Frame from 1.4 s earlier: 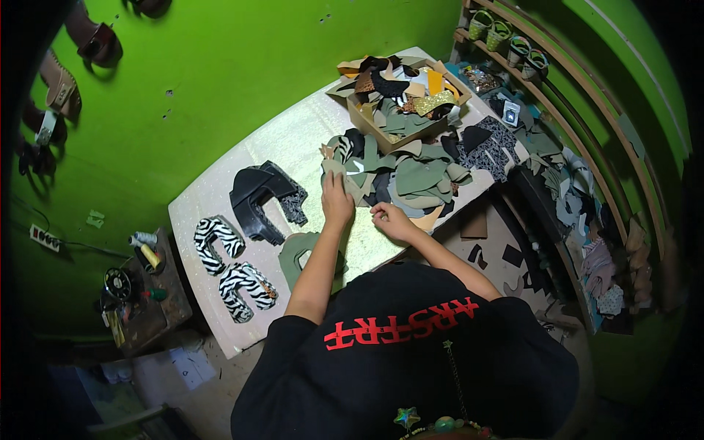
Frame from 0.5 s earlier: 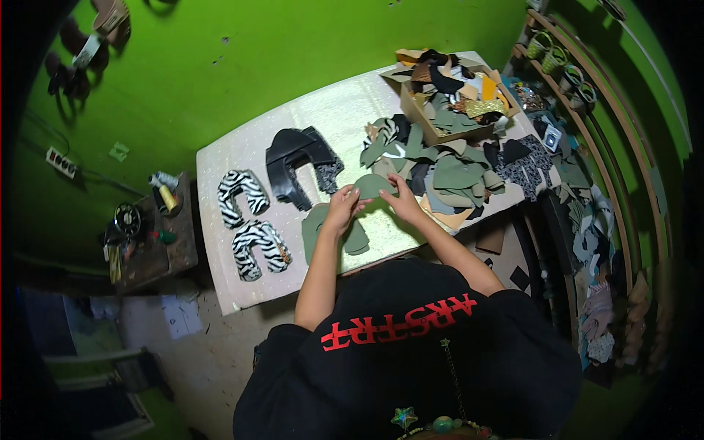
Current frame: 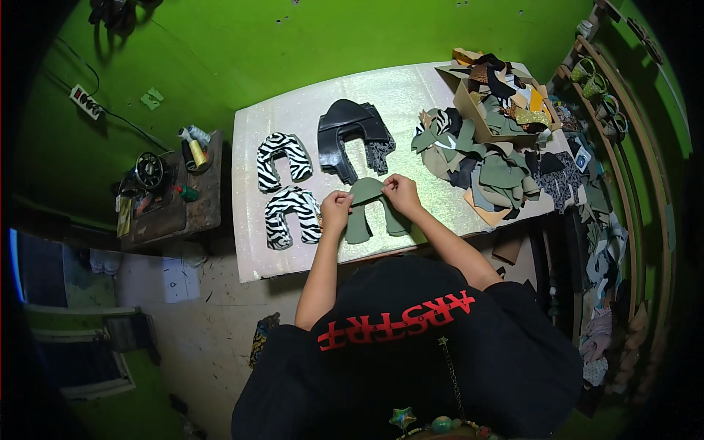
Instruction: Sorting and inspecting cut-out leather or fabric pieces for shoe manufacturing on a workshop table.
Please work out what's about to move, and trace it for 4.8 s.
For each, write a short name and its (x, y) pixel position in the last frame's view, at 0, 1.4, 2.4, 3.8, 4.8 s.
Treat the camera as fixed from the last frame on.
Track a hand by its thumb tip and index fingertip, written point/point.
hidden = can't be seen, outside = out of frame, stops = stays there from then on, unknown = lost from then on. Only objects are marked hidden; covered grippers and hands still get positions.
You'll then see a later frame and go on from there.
olive green U-shaped shoe upper: (498, 172) (498, 172) (495, 170) (407, 173) (372, 191)
left hand: (352, 197)/(350, 198) (424, 173)/(425, 168) (475, 176)/(473, 166) (402, 206)/(402, 194) (348, 211)/(338, 208)
right hand: (383, 190)/(387, 187) (471, 177)/(473, 171) (506, 170)/(508, 168) (419, 164)/(413, 168) (392, 200)/(397, 197)

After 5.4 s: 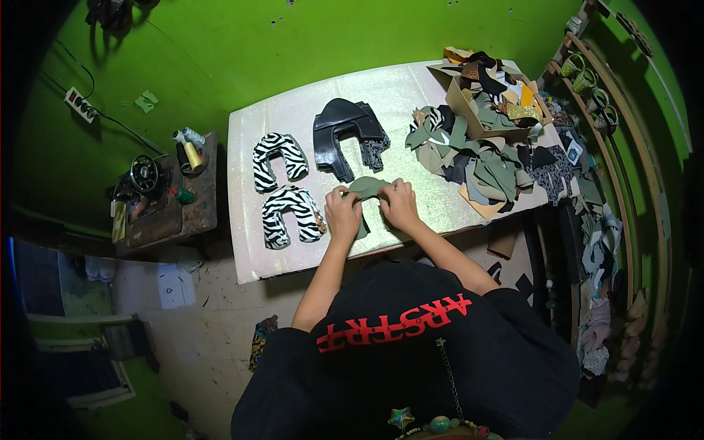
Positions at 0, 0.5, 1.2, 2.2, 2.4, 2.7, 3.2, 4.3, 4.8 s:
olive green toe cap piece: hidden hidden (419, 138) (419, 138) (419, 138) (421, 147) (431, 147) (418, 166) (378, 188)
olive green toe cap piece: hidden hidden hidden hidden hidden hidden hidden (426, 154) (413, 161)
left hand: (358, 207)/(356, 199) (363, 204)/(342, 183) (370, 197)/(354, 177) (402, 163)/(392, 152) (408, 160)/(400, 153) (418, 162)/(409, 158) (425, 144)/(426, 153) (416, 158)/(422, 172) (368, 193)/(372, 193)
right hand: (384, 204)/(383, 194) (378, 206)/(396, 180) (406, 179)/(420, 161) (436, 143)/(436, 140) (441, 142)/(441, 141) (441, 149)/(441, 150) (436, 164)/(436, 164) (427, 168)/(428, 168) (390, 190)/(389, 177)

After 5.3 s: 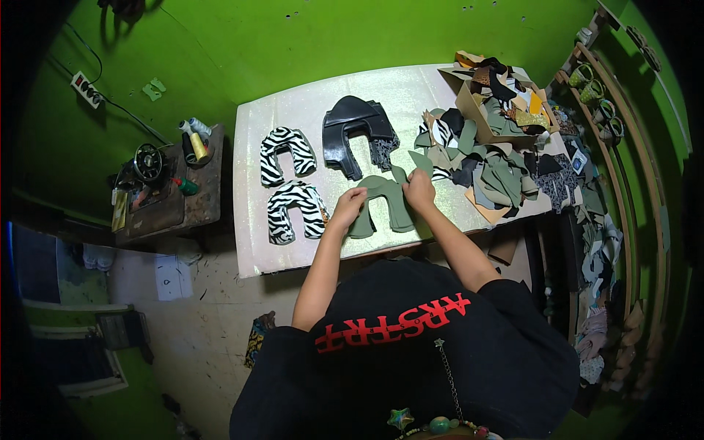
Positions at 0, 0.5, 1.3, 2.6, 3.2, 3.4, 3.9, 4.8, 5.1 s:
olive green toe cap piece: (400, 176) (374, 182) (372, 187) (366, 187) (366, 187) (366, 187) hidden hidden hidden
olive green U-shaped shoe upper: (468, 135) (468, 135) (468, 135) (467, 142) (436, 165) (422, 165) (386, 175) (376, 190) (376, 188)
left hand: (365, 193)/(366, 192) (372, 186)/(369, 182) (360, 197)/(353, 196) (438, 183)/(432, 174) (434, 163)/(427, 153) (413, 168)/(413, 165) (376, 170)/(368, 167) (359, 206)/(357, 206) (354, 200)/(348, 198)
right hand: (405, 186)/(413, 178) (382, 191)/(379, 184) (382, 190)/(387, 176) (470, 162)/(473, 149) (440, 146)/(442, 143) (420, 159)/(420, 148) (382, 175)/(386, 165) (390, 192)/(392, 190) (390, 190)/(396, 186)

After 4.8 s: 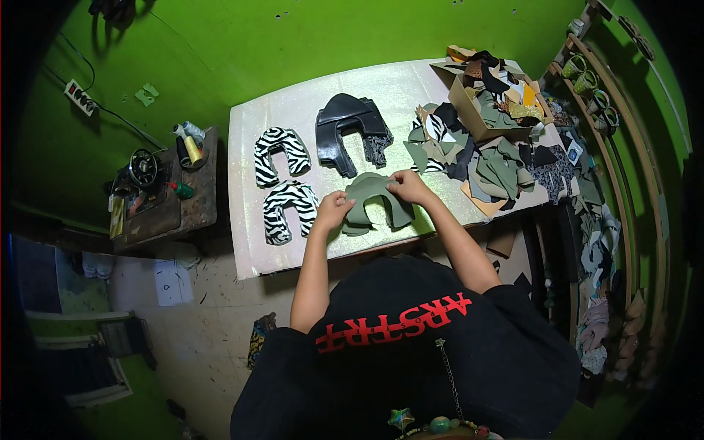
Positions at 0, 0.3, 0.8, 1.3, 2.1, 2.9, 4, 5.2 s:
olive green toe cap piece: (416, 154) (416, 154) (416, 154) (414, 152) (373, 181) (372, 183) (369, 183) (377, 181)
left hand: (355, 203)/(353, 203) (350, 198)/(344, 196) (354, 197)/(340, 189) (360, 202)/(343, 193) (364, 181)/(362, 180) (366, 190)/(363, 189) (363, 198)/(350, 179) (471, 168)/(471, 163)
right hand: (386, 188)/(388, 187) (386, 186)/(392, 182) (399, 172)/(411, 159) (416, 158)/(422, 149) (377, 181)/(376, 174) (382, 190)/(384, 180) (380, 186)/(386, 169) (486, 180)/(494, 170)

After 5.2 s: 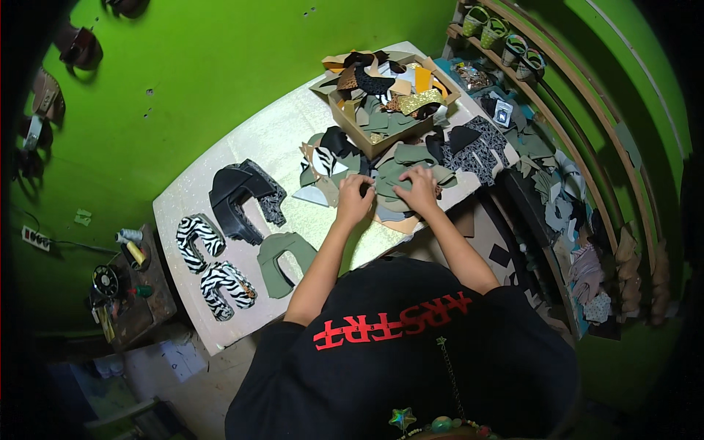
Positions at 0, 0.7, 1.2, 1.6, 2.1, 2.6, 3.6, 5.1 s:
olive green U-shaped shoe upper: (398, 170) (407, 155) (375, 172) (381, 176) (387, 172) (386, 180) (377, 187) (285, 245)
olive green U-shaped shoe upper: hidden (408, 182) (389, 177) (390, 182) (411, 180) (402, 192) (409, 165) (389, 175)
left hand: (372, 191)/(370, 184) (389, 163)/(390, 167) (367, 172)/(374, 171) (377, 181)/(380, 178) (362, 179)/(366, 176) (363, 188)/(360, 181) (362, 183)/(355, 179) (282, 271)/(277, 263)
right hand: (397, 192)/(404, 178) (414, 147)/(415, 142) (399, 172)/(392, 163) (405, 189)/(399, 181) (405, 163)/(404, 154) (404, 179)/(408, 171) (389, 178)/(389, 178) (308, 239)/(315, 233)

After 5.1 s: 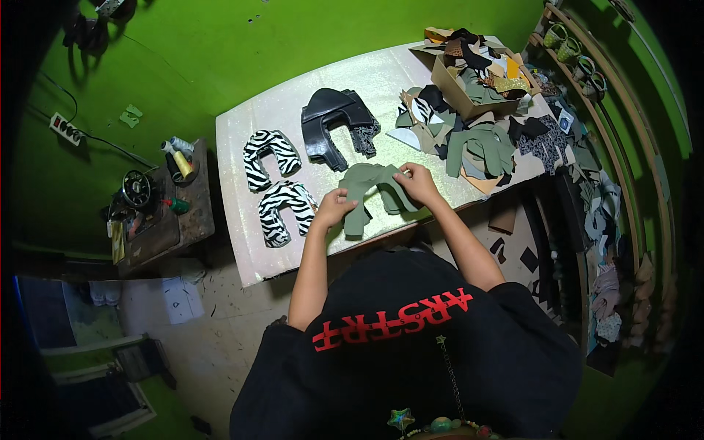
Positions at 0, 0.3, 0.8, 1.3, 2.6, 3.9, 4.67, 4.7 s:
olive green toe cap piece: hidden hidden hidden hidden (422, 139) (409, 139) (359, 175) (358, 176)
left hand: (357, 205)/(352, 196) (348, 202)/(344, 196) (352, 189)/(343, 179) (411, 164)/(410, 151) (390, 153)/(393, 144) (401, 147)/(396, 143) (349, 190)/(341, 190) (348, 190)/(341, 190)
right hand: (395, 176)/(401, 173) (389, 177)/(392, 174) (392, 178)/(400, 163) (431, 166)/(434, 150) (431, 142)/(433, 129) (416, 140)/(420, 127) (370, 175)/(376, 170) (370, 175)/(376, 170)

